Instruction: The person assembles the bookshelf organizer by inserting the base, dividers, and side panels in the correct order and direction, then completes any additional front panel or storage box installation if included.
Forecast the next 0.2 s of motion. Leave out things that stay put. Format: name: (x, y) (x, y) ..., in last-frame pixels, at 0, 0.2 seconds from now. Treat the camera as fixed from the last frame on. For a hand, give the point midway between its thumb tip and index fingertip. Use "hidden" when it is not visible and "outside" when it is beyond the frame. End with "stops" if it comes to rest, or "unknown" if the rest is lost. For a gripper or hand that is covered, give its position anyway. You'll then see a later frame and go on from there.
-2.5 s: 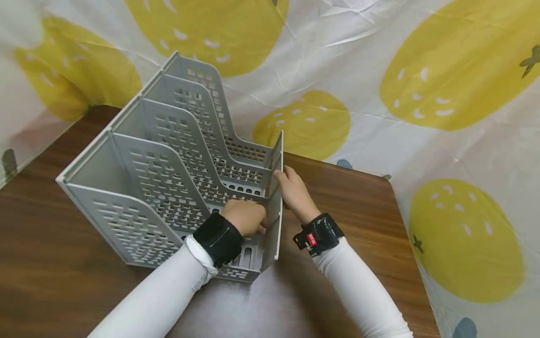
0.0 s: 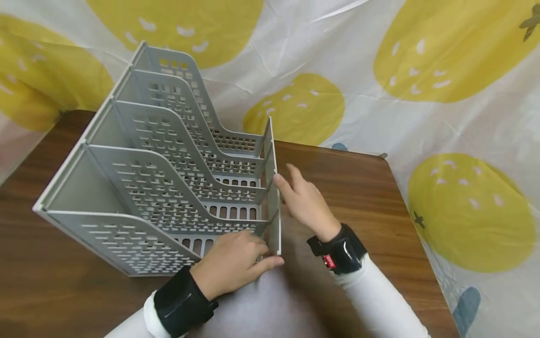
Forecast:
left hand: (270, 254) (271, 240)
right hand: (276, 169) (271, 150)

